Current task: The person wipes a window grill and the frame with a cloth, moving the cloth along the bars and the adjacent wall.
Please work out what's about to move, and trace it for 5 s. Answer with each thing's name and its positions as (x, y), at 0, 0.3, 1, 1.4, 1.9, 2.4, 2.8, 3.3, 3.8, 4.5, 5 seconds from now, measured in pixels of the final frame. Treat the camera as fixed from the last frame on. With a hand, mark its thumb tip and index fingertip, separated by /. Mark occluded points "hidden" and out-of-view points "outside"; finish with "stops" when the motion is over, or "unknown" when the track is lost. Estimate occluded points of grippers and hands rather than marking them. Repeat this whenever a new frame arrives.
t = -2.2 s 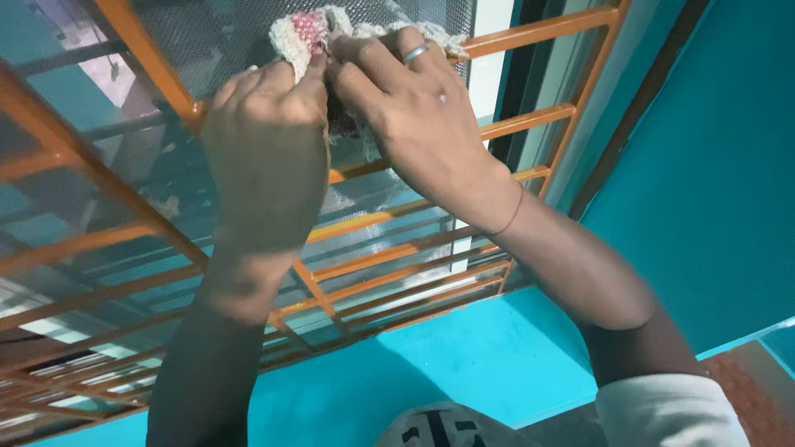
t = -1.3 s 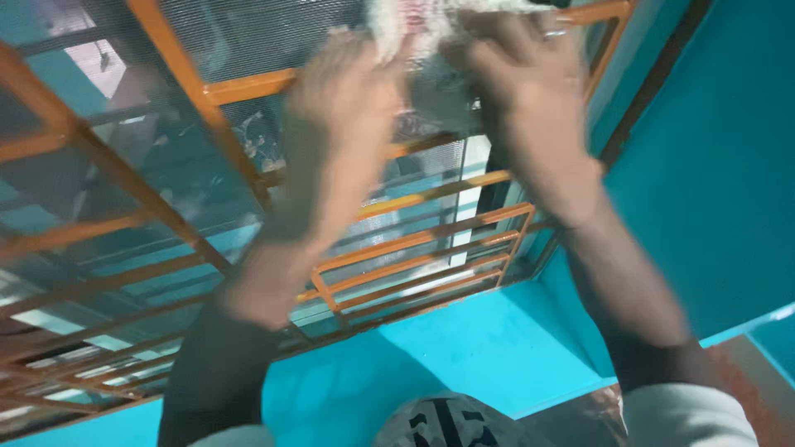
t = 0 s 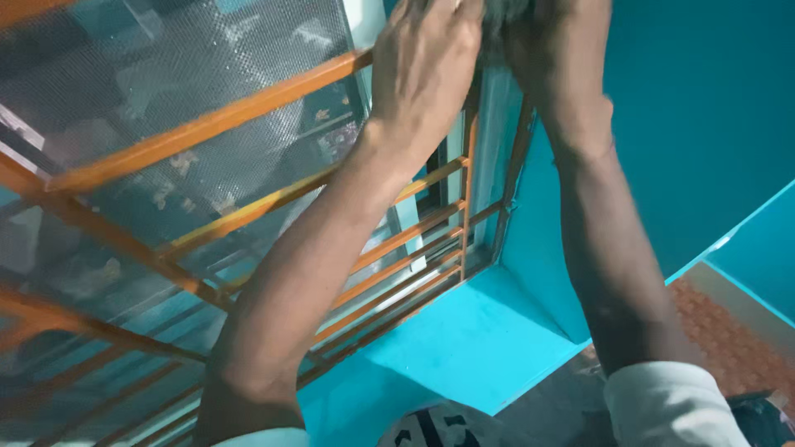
white and pink knitted cloth: (497, 19) (497, 28) (439, 135) (176, 268) (330, 182) (451, 145) (180, 267) (127, 319) (160, 349) (283, 292) (483, 178)
left hand: (456, 18)/outside (459, 32)/(472, 0) (420, 182)/(422, 159) (195, 331)/(196, 297) (336, 235)/(336, 210) (437, 197)/(434, 167) (217, 324)/(210, 297) (150, 358)/(143, 337) (186, 369)/(173, 355) (301, 336)/(296, 317) (477, 219)/(476, 206)
right hand: (528, 7)/(520, 4) (528, 40)/(515, 5) (471, 180)/(452, 161) (224, 306)/(196, 279) (392, 211)/(371, 207) (483, 181)/(462, 165) (241, 302)/(213, 278) (197, 324)/(146, 308) (204, 362)/(148, 356) (321, 333)/(288, 298) (498, 215)/(488, 199)

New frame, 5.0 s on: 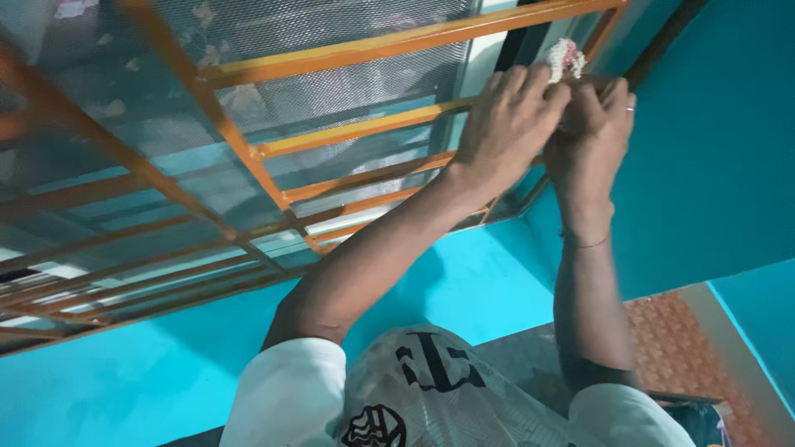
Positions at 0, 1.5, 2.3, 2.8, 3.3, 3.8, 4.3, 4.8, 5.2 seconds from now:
white and pink knitted cloth: (565, 62) (501, 81) (449, 95) (592, 67) (590, 101) (504, 126) (294, 168) (387, 146) (510, 118)
left hand: (541, 108)/(546, 91) (462, 127)/(477, 112) (429, 123)/(432, 113) (561, 113)/(572, 94) (554, 135)/(573, 115) (471, 163)/(485, 152) (299, 206)/(296, 184) (375, 185)/(385, 160) (486, 159)/(500, 128)
right hand: (562, 113)/(561, 87) (513, 139)/(496, 92) (476, 136)/(452, 91) (588, 112)/(593, 80) (582, 140)/(586, 117) (509, 162)/(500, 135) (315, 201)/(303, 177) (419, 180)/(396, 149) (523, 152)/(511, 123)

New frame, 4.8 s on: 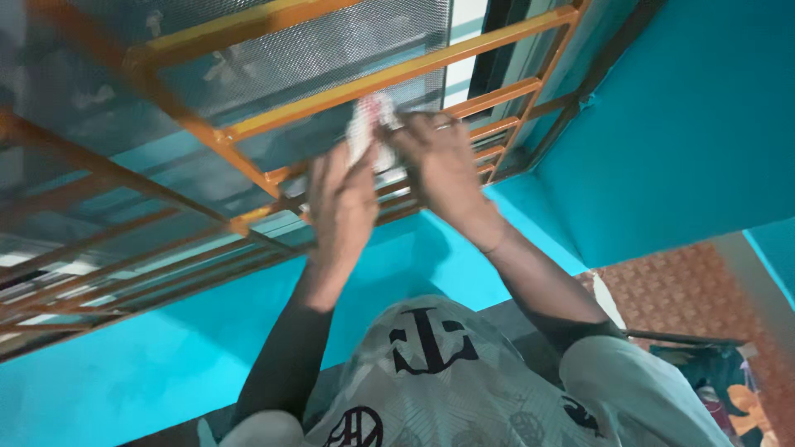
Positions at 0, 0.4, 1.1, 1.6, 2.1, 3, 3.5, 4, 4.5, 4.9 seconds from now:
white and pink knitted cloth: (373, 127) (502, 82) (314, 147) (245, 172) (236, 183) (291, 199) (401, 151) (495, 111) (457, 119) (431, 136)
left hand: (365, 170)/(372, 142) (480, 130)/(493, 94) (321, 184)/(319, 160) (260, 199)/(245, 180) (243, 213)/(234, 201) (293, 229)/(290, 207) (389, 179)/(397, 152) (479, 132)/(486, 103) (439, 144)/(452, 113) (413, 155)/(423, 128)
right hand: (411, 160)/(383, 129) (519, 118)/(504, 88) (350, 177)/(327, 147) (275, 193)/(240, 168) (273, 205)/(232, 189) (336, 225)/(298, 203) (429, 170)/(404, 149) (500, 125)/(498, 104) (474, 137)/(461, 110) (445, 153)/(429, 125)

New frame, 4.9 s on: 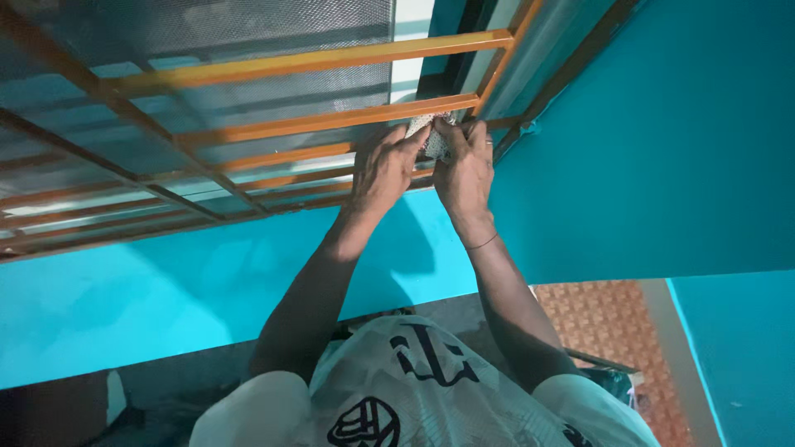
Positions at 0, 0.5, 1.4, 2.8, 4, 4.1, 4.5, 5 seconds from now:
white and pink knitted cloth: (435, 133) (418, 136) (383, 142) (453, 149) (208, 222) (234, 215) (398, 176) (409, 173)
left hand: (413, 149)/(428, 124) (401, 150)/(416, 130) (369, 163)/(379, 148) (435, 175)/(450, 147) (208, 239)/(204, 228) (233, 229)/(232, 217) (388, 189)/(393, 172) (391, 197)/(401, 176)
right hand: (446, 152)/(436, 122) (434, 149)/(421, 121) (404, 161)/(386, 132) (472, 168)/(462, 141) (242, 235)/(209, 224) (261, 230)/(229, 217) (419, 190)/(404, 165) (419, 193)/(404, 169)

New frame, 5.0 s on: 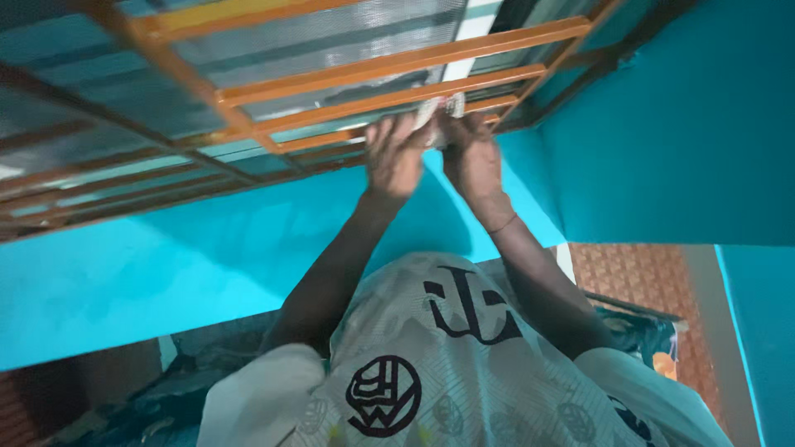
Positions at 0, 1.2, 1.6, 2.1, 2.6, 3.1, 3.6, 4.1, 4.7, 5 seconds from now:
white and pink knitted cloth: (441, 118) (472, 92) (395, 106) (467, 118) (278, 170) (286, 161) (458, 125) (403, 135) (362, 139) (476, 121)
left hand: (420, 144)/(432, 121) (449, 111)/(464, 91) (375, 132)/(386, 109) (445, 142)/(460, 113) (283, 194)/(279, 176) (291, 181)/(285, 159) (441, 141)/(451, 125) (388, 152)/(398, 126) (351, 164)/(352, 136) (453, 146)/(463, 120)
right hand: (451, 141)/(436, 112) (471, 118)/(470, 91) (401, 142)/(393, 108) (475, 142)/(465, 114) (316, 190)/(286, 178) (314, 177)/(300, 161) (472, 144)/(465, 128) (412, 152)/(404, 139) (380, 161)/(378, 147) (487, 139)/(480, 113)

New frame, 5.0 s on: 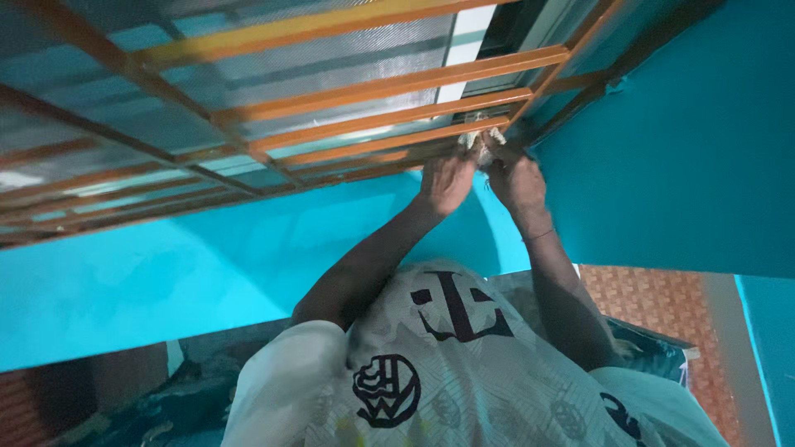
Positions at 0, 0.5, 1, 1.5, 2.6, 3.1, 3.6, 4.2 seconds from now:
white and pink knitted cloth: (482, 143) (339, 171) (326, 200) (310, 192) (379, 169) (442, 167) (467, 180) (613, 59)
left hand: (460, 166)/(469, 142) (334, 184)/(329, 185) (326, 226)/(318, 195) (309, 204)/(306, 177) (374, 179)/(376, 172) (432, 168)/(432, 157) (465, 192)/(465, 181) (575, 103)/(589, 75)
right hand: (493, 161)/(486, 136) (357, 190)/(347, 171) (349, 212)/(330, 201) (332, 196)/(329, 189) (388, 176)/(386, 164) (454, 174)/(454, 157) (482, 198)/(481, 174) (613, 83)/(638, 44)

